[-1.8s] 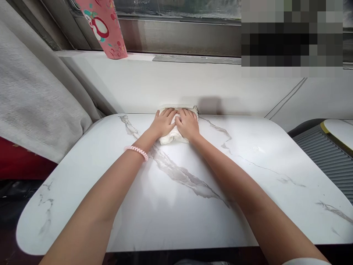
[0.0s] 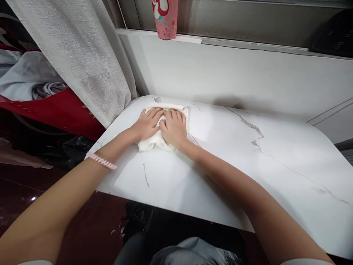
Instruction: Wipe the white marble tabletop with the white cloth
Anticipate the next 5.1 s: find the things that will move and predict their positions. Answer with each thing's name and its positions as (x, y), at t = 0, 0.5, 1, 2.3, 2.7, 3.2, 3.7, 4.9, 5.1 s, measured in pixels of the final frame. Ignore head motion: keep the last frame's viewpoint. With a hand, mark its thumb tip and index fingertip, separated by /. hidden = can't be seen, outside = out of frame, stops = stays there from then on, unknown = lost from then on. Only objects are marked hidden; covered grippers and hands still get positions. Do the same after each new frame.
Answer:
white cloth: (163, 128) (170, 106) (164, 111) (150, 117) (166, 107) (176, 144) (200, 182) (221, 131) (228, 155)
left hand: (162, 124)/(166, 113) (170, 102)/(172, 94) (162, 109)/(165, 100) (150, 115)/(152, 105) (166, 103)/(167, 96) (179, 142)/(176, 127) (206, 178)/(203, 154) (225, 129)/(222, 117) (235, 152)/(230, 136)
right hand: (164, 119)/(163, 115) (172, 97)/(170, 97) (163, 104)/(163, 103) (150, 110)/(149, 108) (167, 99)/(166, 98) (178, 139)/(176, 129) (203, 177)/(197, 157) (227, 126)/(222, 119) (237, 150)/(230, 139)

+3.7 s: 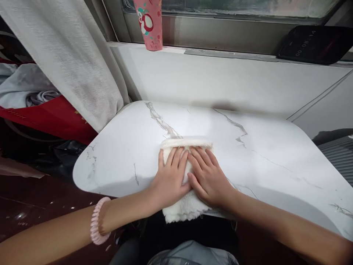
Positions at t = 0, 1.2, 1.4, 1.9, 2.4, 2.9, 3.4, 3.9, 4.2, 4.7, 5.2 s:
white cloth: (188, 178) (208, 131) (215, 152) (224, 182) (233, 132) (233, 122) (238, 138) (258, 185) (265, 184) (263, 134) (263, 128)
left hand: (193, 174)/(191, 152) (211, 128)/(209, 118) (220, 149)/(216, 134) (230, 180)/(224, 157) (239, 128)/(234, 120) (241, 116)/(236, 110) (247, 134)/(239, 125) (273, 187)/(258, 162) (284, 187)/(266, 159) (275, 131)/(264, 121) (276, 125)/(266, 117)
right hand: (189, 172)/(184, 155) (213, 125)/(209, 120) (221, 147)/(216, 137) (230, 178)/(224, 161) (239, 126)/(232, 121) (240, 114)/(234, 111) (245, 132)/(238, 126) (271, 184)/(259, 165) (280, 183)/(268, 163) (275, 126)/(263, 123) (276, 122)/(264, 118)

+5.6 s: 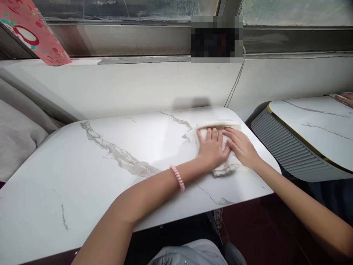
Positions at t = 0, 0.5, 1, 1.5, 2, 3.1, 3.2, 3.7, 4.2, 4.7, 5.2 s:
white cloth: (219, 149) (249, 180) (252, 152) (219, 117) (215, 117) (183, 169) (179, 159) (174, 123) (172, 122) (159, 157) (142, 193)
left hand: (229, 143)/(220, 131) (261, 179)/(247, 156) (262, 148)/(253, 134) (225, 113)/(220, 108) (221, 113)/(216, 107) (187, 166)/(185, 149) (183, 155)/(181, 141) (175, 119)/(175, 113) (173, 119)/(172, 112) (160, 154)/(158, 140) (143, 188)/(143, 168)
right hand: (227, 141)/(220, 134) (258, 175)/(247, 160) (260, 145)/(251, 138) (223, 110)/(218, 109) (220, 110)/(216, 109) (186, 164)/(182, 152) (182, 153)/(179, 144) (177, 116)/(173, 114) (174, 116)/(172, 113) (160, 152)/(159, 141) (142, 186)/(142, 171)

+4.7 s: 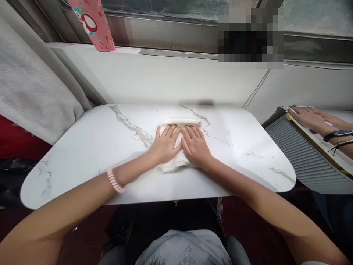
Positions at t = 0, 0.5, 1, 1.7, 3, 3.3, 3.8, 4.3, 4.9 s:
white cloth: (180, 144) (165, 171) (161, 129) (160, 113) (118, 172) (131, 136) (144, 113) (144, 119) (119, 160)
left hand: (181, 141)/(180, 129) (167, 167)/(166, 151) (161, 125)/(163, 117) (159, 109)/(161, 103) (119, 168)/(120, 151) (130, 133)/(131, 123) (143, 109)/(145, 103) (143, 116)/(144, 109) (117, 158)/(123, 140)
right hand: (183, 139)/(181, 130) (167, 164)/(166, 153) (163, 121)/(161, 118) (161, 106)/(160, 106) (116, 166)/(117, 154) (130, 129)/(129, 125) (144, 105)/(142, 107) (144, 113)/(144, 110) (115, 156)/(120, 144)

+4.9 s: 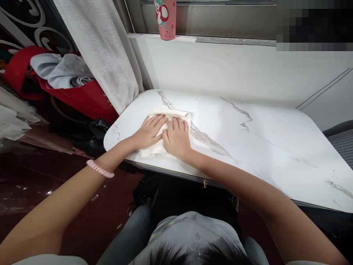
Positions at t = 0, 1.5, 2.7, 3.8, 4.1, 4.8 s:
white cloth: (164, 135) (161, 96) (150, 153) (187, 100) (187, 99) (197, 135)
left hand: (165, 132)/(168, 119) (161, 93)/(163, 87) (149, 152)/(149, 137) (187, 91)/(188, 91) (187, 92)/(187, 90) (202, 130)/(199, 124)
right hand: (164, 130)/(167, 121) (162, 90)/(161, 89) (150, 152)/(148, 140) (188, 89)/(186, 92) (189, 90)/(186, 93) (202, 127)/(197, 120)

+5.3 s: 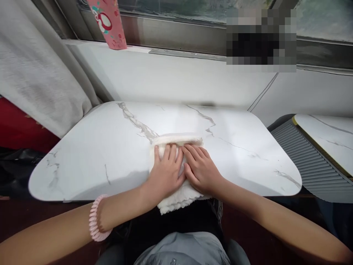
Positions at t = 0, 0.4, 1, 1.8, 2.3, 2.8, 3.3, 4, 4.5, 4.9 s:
white cloth: (179, 172) (188, 128) (193, 114) (227, 181) (227, 150) (224, 117) (224, 118) (254, 166) (265, 149) (249, 125)
left hand: (185, 166)/(182, 150) (193, 124)/(191, 117) (197, 109)/(195, 105) (236, 176)/(228, 156) (238, 147)/(230, 133) (233, 112)/(228, 107) (233, 113)/(227, 108) (263, 165)/(252, 147) (276, 146)/(266, 133) (257, 122)/(252, 114)
right hand: (185, 163)/(180, 149) (193, 121)/(190, 115) (198, 107)/(194, 104) (233, 174)/(228, 154) (234, 142)/(228, 131) (229, 109)/(225, 105) (230, 110)/(226, 106) (260, 159)/(252, 143) (273, 141)/(264, 131) (255, 118)/(249, 114)

